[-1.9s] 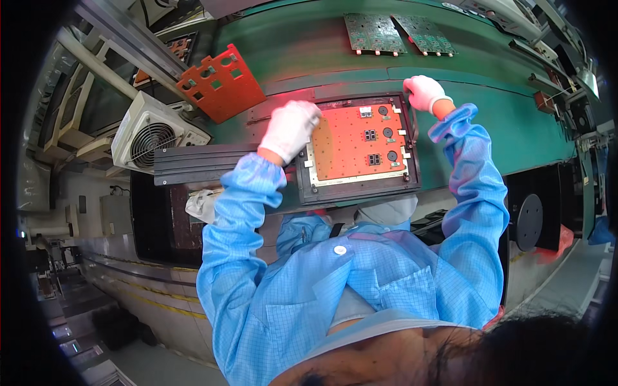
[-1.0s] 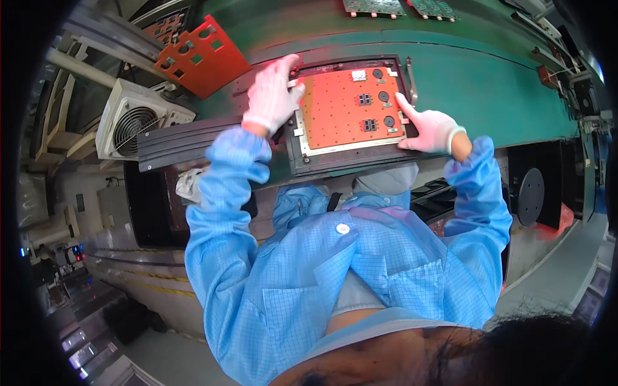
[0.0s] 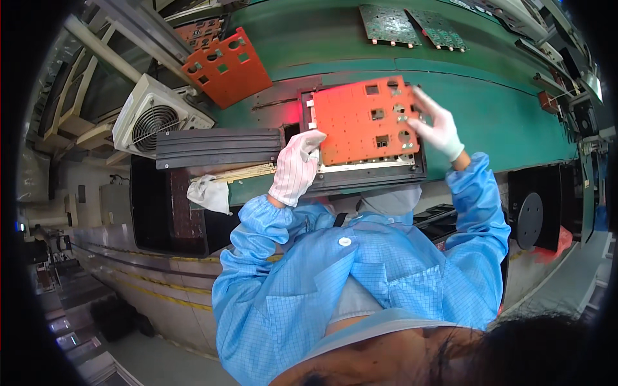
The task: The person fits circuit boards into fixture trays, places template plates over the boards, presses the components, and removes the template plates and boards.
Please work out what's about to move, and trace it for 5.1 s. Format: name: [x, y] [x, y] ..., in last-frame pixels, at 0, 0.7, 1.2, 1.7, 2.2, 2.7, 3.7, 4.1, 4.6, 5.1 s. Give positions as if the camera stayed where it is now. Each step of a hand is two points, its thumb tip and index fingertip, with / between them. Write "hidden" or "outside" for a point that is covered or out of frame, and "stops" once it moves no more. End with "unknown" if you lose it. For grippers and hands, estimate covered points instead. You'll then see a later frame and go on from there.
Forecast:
orange template plate: [365, 121] [225, 77] [231, 73] stops
cream circuit board with green back: [365, 133] [343, 142] [341, 109] [296, 48] [292, 47] [277, 76] [239, 115] [228, 108] [238, 148] [236, 142]
left hand: [313, 154]/[319, 136] [322, 145]/[320, 139] [294, 101]/[292, 95] [227, 47]/[225, 36] [222, 41]/[227, 31] [211, 95]/[207, 83] [189, 134]/[180, 131] [185, 128]/[173, 118] [171, 137]/[181, 151] [174, 127]/[179, 131]
right hand: [411, 118]/[416, 86] [229, 67]/[212, 64] [278, 28]/[263, 8] [359, 47]/[349, 49] [357, 53]/[339, 39] [336, 92]/[329, 82] [291, 123]/[292, 115] [281, 106]/[281, 102] [301, 150]/[295, 148] [291, 143]/[298, 149]

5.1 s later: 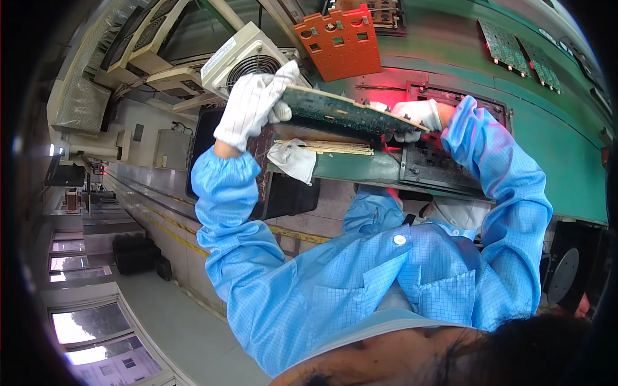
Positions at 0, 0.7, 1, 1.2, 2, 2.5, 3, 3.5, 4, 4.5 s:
cream circuit board with green back: [350, 112] [329, 159] [331, 157] [341, 136] [516, 91] [558, 163] [573, 200] [580, 175] [576, 170] [576, 170]
green circuit board: [502, 46] [502, 46] [502, 46] [502, 46] [502, 46] [502, 46] [502, 46] [502, 46] [502, 46] [518, 55]
left hand: [290, 77]/[288, 83] [272, 155]/[272, 158] [274, 147]/[273, 150] [275, 115]/[273, 126] [483, 223]/[451, 24] unknown
right hand: [393, 130]/[397, 137] [362, 154]/[364, 155] [361, 149]/[363, 149] [371, 144]/[371, 145] [551, 134]/[559, 124] [560, 199]/[567, 199] [556, 209]/[558, 208] [572, 198]/[572, 196] [544, 123]/[541, 120] [512, 64]/[510, 64]

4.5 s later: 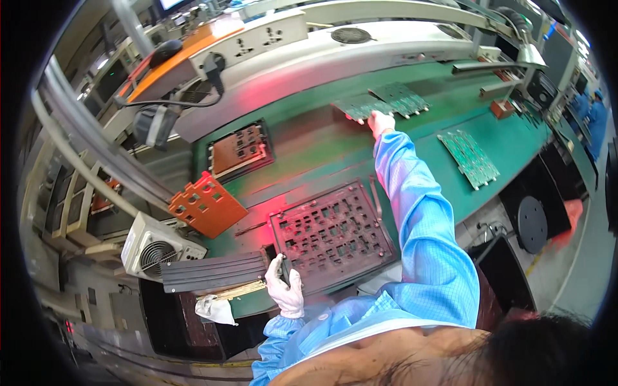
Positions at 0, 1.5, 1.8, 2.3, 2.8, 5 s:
black fixture tray: [331, 237] [326, 238] [329, 237] [328, 233] [258, 281] [204, 343]
green circuit board: [361, 107] [430, 169] stops
left hand: [287, 278]/[271, 266] [286, 262]/[273, 254] [291, 257]/[283, 252] [290, 255]/[281, 246] [239, 333]/[235, 323] [231, 329]/[231, 332]
right hand: [360, 119]/[358, 121] [373, 231]/[376, 206] [382, 220]/[381, 200] [381, 215]/[380, 197] [304, 259]/[286, 239] [313, 219]/[311, 212]

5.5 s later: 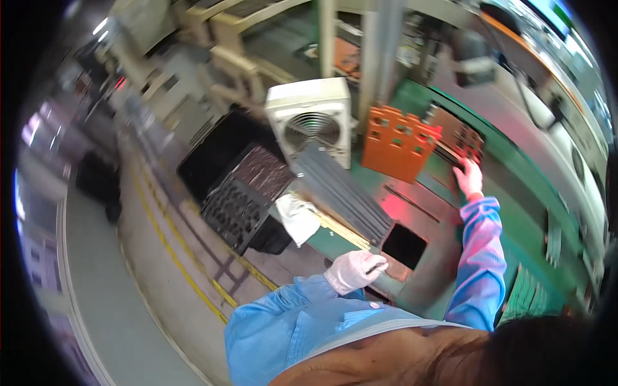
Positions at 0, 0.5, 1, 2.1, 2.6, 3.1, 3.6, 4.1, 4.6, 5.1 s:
black fixture tray: [455, 136] [454, 134] [481, 164] [489, 201] [489, 203] [458, 248] [442, 253] stops
orange template plate: [456, 133] [456, 132] hidden hidden hidden [471, 250] [450, 253] stops
cream circuit board with green back: [454, 136] [454, 134] hidden hidden hidden [469, 254] [449, 257] stops
left hand: [380, 267]/[379, 263] [381, 262]/[379, 257] [379, 261]/[379, 258] [377, 255]/[375, 251] [376, 255]/[373, 251] [381, 241]/[382, 250] [385, 256]/[392, 248] [429, 257]/[430, 248] [440, 203]/[441, 202] [434, 198]/[434, 196]
right hand: [454, 168]/[458, 161] [464, 156]/[470, 155] [502, 178]/[509, 169] [529, 182]/[525, 185] [526, 189]/[525, 189] [469, 288]/[480, 274] [442, 297]/[448, 286] [462, 252]/[464, 252] [488, 242]/[491, 238] [461, 290]/[480, 265]

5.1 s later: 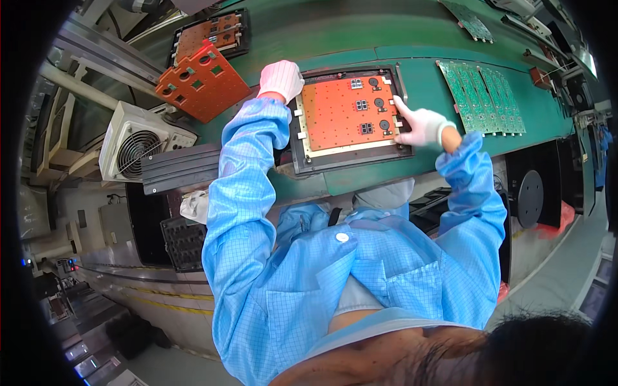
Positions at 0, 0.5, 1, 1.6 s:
orange template plate: [349, 113] [349, 113] [350, 111] [223, 83]
left hand: [294, 81]/[294, 80] [306, 146]/[298, 119] [299, 141]/[311, 124] [310, 133]/[305, 122]
right hand: [399, 131]/[397, 95] [403, 119]/[397, 87] [396, 106]/[393, 82] [243, 64]/[217, 58]

